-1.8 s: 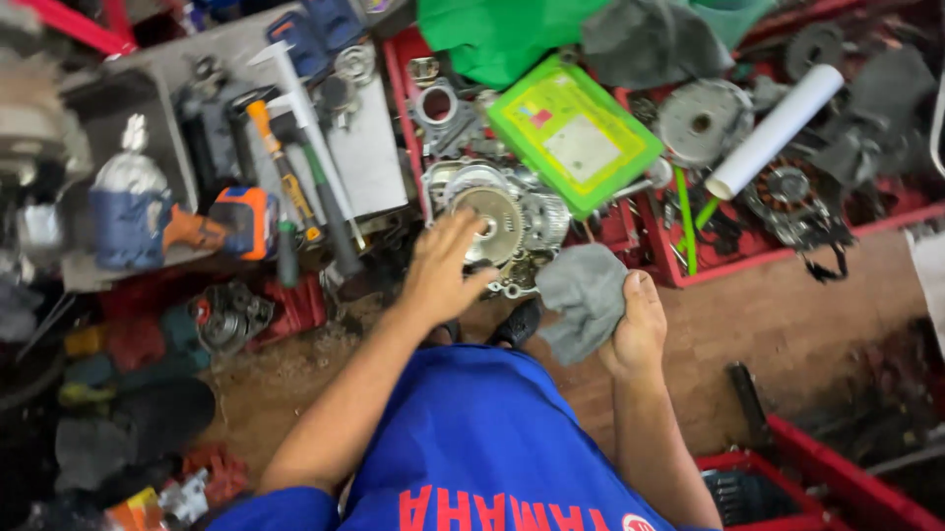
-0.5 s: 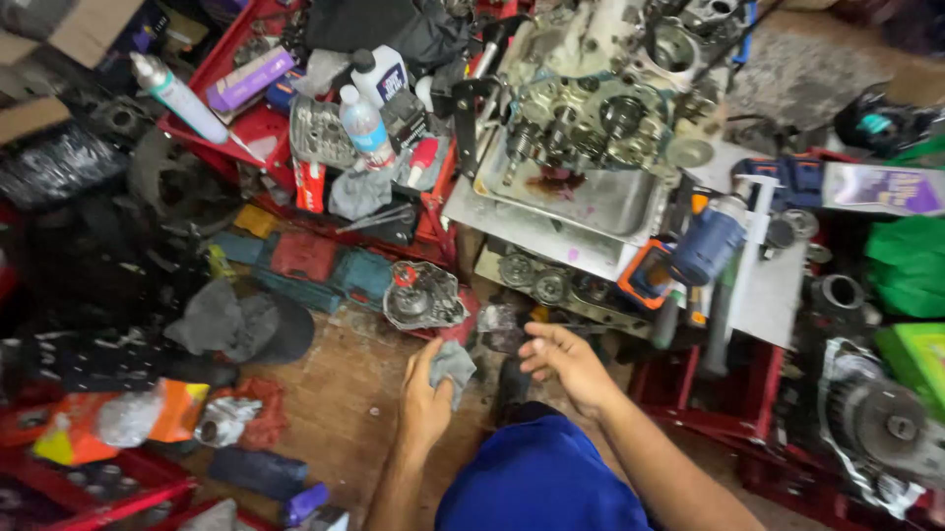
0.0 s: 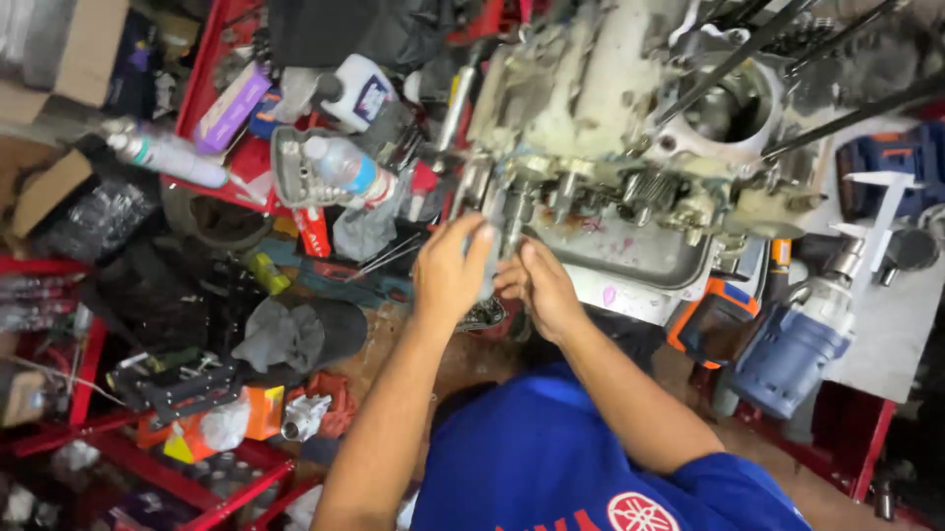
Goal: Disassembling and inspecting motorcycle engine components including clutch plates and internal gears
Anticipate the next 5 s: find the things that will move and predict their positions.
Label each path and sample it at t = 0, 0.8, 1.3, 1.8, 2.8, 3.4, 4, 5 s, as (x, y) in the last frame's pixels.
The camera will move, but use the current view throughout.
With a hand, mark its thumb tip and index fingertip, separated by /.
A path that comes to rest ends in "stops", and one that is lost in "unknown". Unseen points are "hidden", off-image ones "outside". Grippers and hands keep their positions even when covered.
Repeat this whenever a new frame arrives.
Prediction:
grey cloth rag: (486, 263) (494, 243) (493, 257) (482, 268) (456, 278) (422, 266) (410, 279) (418, 260)
left hand: (490, 234)/(482, 220) (496, 197)/(500, 206) (516, 197)/(517, 205) (500, 217)/(503, 218) (471, 234)/(477, 230) (439, 229)/(447, 224) (426, 246)/(434, 239) (441, 224)/(452, 210)
right hand: (527, 249)/(513, 241) (513, 203)/(503, 213) (511, 219)/(509, 237) (513, 220)/(500, 235) (501, 221)/(508, 232) (511, 219)/(498, 221) (517, 221)/(493, 223) (500, 219)/(500, 237)

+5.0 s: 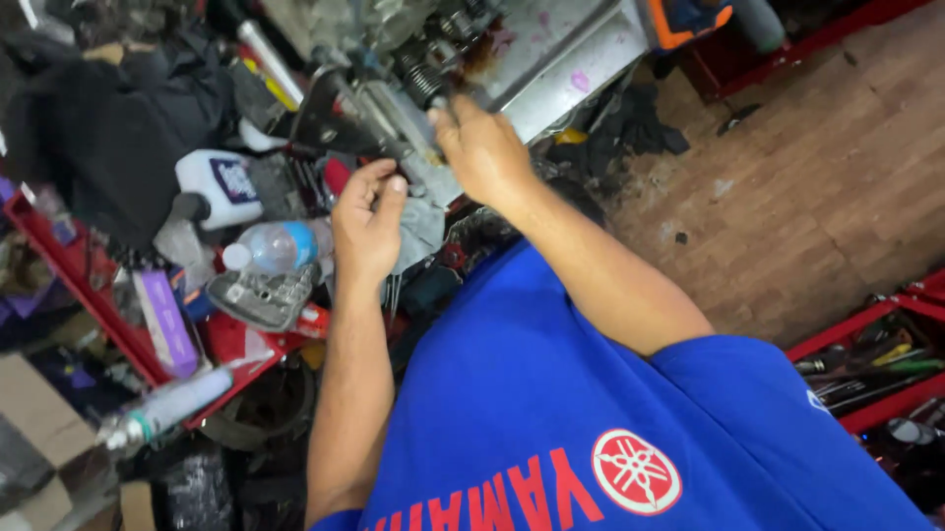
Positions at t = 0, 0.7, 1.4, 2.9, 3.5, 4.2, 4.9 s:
grey cloth rag: (418, 230) (445, 193) (461, 179) (480, 170) (481, 164) (471, 177) (455, 183)
blue and orange cordless impact wrench: (688, 18) (688, 18) hidden hidden (755, 42) (546, 203) (478, 218)
metal shaft with coil spring and gear: (422, 81) (422, 74) (438, 69) (443, 57) (418, 89) (423, 77) (414, 90)
left hand: (398, 180)/(393, 161) (409, 98)/(435, 116) (404, 75)/(459, 84) (451, 75)/(469, 97) (441, 122)/(448, 147) (448, 117)/(458, 140) (442, 131)/(443, 154)
right hand: (433, 111)/(451, 131) (435, 113)/(438, 120) (479, 93)/(475, 74) (480, 132)/(484, 85) (643, 24)/outside (528, 204)/(539, 175) (455, 219)/(445, 207)

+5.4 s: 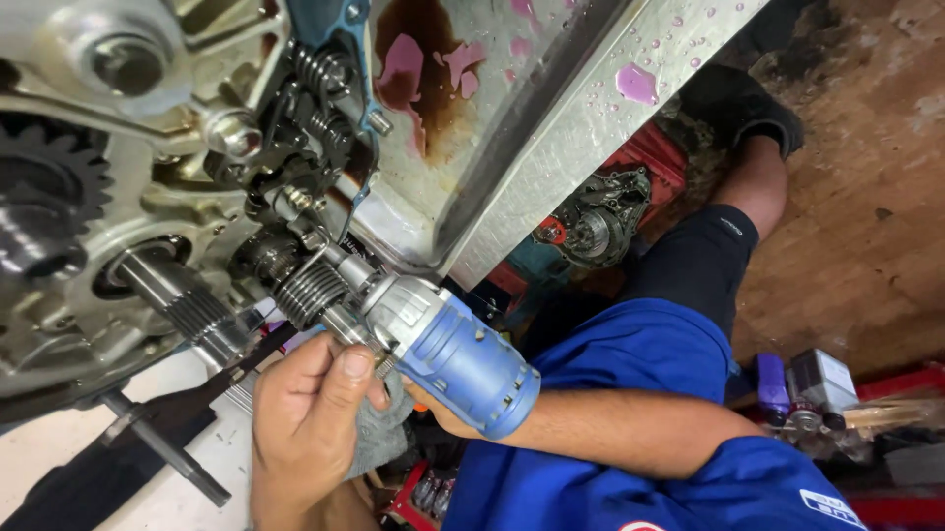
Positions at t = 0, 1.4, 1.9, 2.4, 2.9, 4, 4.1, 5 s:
grey cloth rag: (378, 425) (390, 333) (392, 369) (397, 393) (402, 353) (437, 291) (439, 296) (461, 287)
blue and orange cordless impact wrench: (450, 354) (498, 365) (462, 321) (460, 312) (462, 326) outside outside hidden
metal shaft with coil spring and gear: (310, 289) (324, 283) (345, 279) (333, 281) (341, 267) (344, 271) (352, 280) (370, 256)
left hand: (359, 351)/(378, 378) (362, 279)/(372, 243) (347, 327)/(361, 315) (353, 330)/(366, 302) (354, 291)/(370, 282) (370, 258)/(391, 238) (369, 262)/(387, 241) (384, 253)/(391, 232)
right hand: (407, 375)/(414, 391) (434, 358)/(447, 307) (416, 333)/(404, 314) (421, 327)/(409, 313) (406, 338)/(417, 324) (816, 180)/(795, 163) (937, 90)/(893, 88) (873, 85)/outside

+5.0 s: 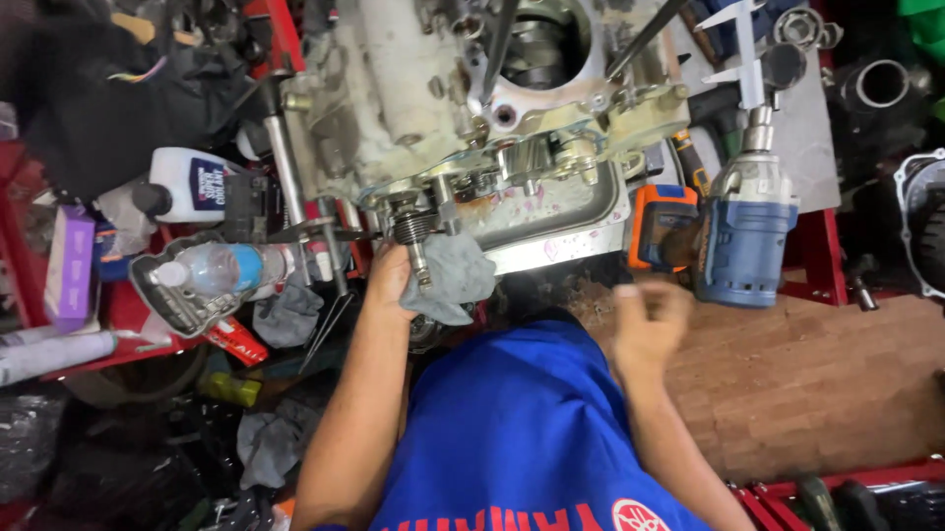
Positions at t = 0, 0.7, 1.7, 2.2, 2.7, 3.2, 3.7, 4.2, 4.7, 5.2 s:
grey cloth rag: (450, 274) (402, 325) (399, 321) (418, 338) (409, 334) (394, 347) (390, 349) (431, 352) (580, 425) (827, 444)
metal shaft with coil spring and gear: (412, 229) (420, 263) (455, 319) (427, 314) (392, 295) (363, 318) (361, 324) (405, 322) (583, 377) (822, 400)
left hand: (425, 233)/(433, 226) (386, 279)/(394, 272) (366, 292)/(382, 282) (406, 297)/(421, 285) (382, 283)/(400, 274) (352, 325)/(377, 307) (355, 320)/(375, 322) (412, 305)/(419, 304) (581, 381)/(596, 376) (829, 394)/(827, 404)
right hand: (615, 289)/(647, 277) (419, 288)/(421, 304) (453, 347)/(457, 348) (441, 356)/(448, 342) (405, 340)/(424, 326) (491, 172)/(528, 181) (528, 169)/(559, 170) (531, 225)/(539, 216) (715, 364)/(731, 361) outside

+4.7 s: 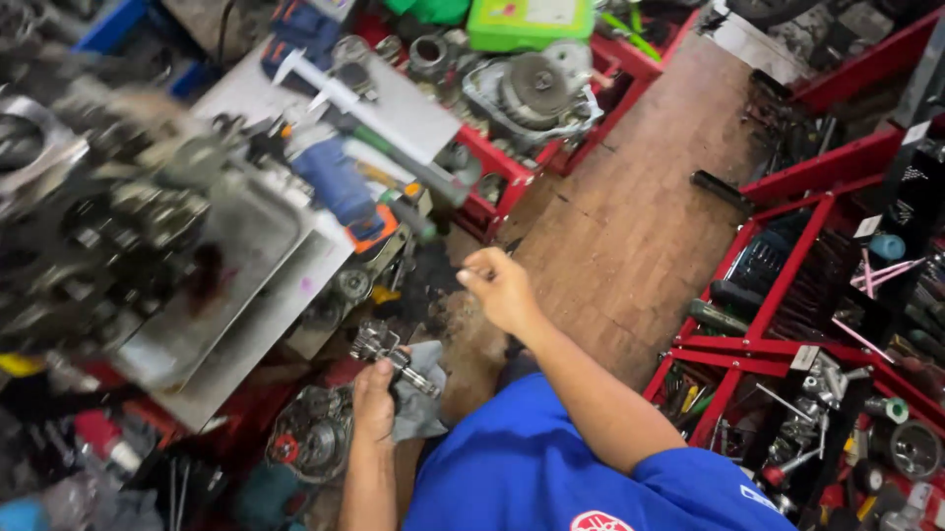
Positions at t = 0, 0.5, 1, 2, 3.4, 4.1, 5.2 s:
grey cloth rag: (419, 395) (556, 267) (571, 233) (527, 165) (492, 137) (503, 125) (505, 190)
metal shaft with coil spring and gear: (393, 358) (528, 244) (536, 211) (521, 126) (582, 115) (579, 75) hidden
left hand: (387, 361)/(407, 351) (524, 237)/(537, 244) (538, 201)/(546, 202) (533, 125)/(526, 140) (487, 101)/(477, 95) (485, 89)/(479, 69) (492, 172)/(484, 157)
right hand: (461, 275)/(468, 266) (591, 130)/(597, 121) (563, 121)/(563, 111) (544, 155)/(540, 144) (569, 144)/(580, 142) (601, 111)/(597, 102) (511, 112)/(504, 94)

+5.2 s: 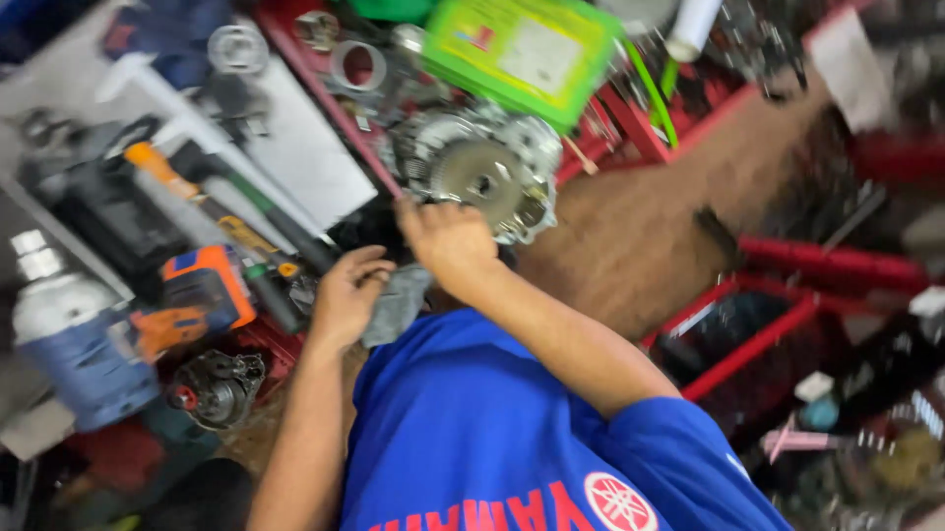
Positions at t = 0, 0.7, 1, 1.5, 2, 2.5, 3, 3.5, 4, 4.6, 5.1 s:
grey cloth rag: (396, 304) (449, 303) (403, 370) outside outside outside outside outside outside outside (13, 457)
left hand: (386, 279)/(386, 250) (416, 296)/(423, 268) (368, 343)/(383, 337) outside outside/(230, 527) outside/(37, 519) outside outside outside outside outside
right hand: (414, 231)/(410, 208) (470, 317)/(447, 293) (413, 396)/(383, 378) outside (273, 505)/(238, 458) (439, 348)/(456, 318) (466, 417)/(481, 403) (442, 476)/(459, 455) (432, 471)/(451, 459) (411, 468)/(429, 456) (146, 414)/(185, 399)

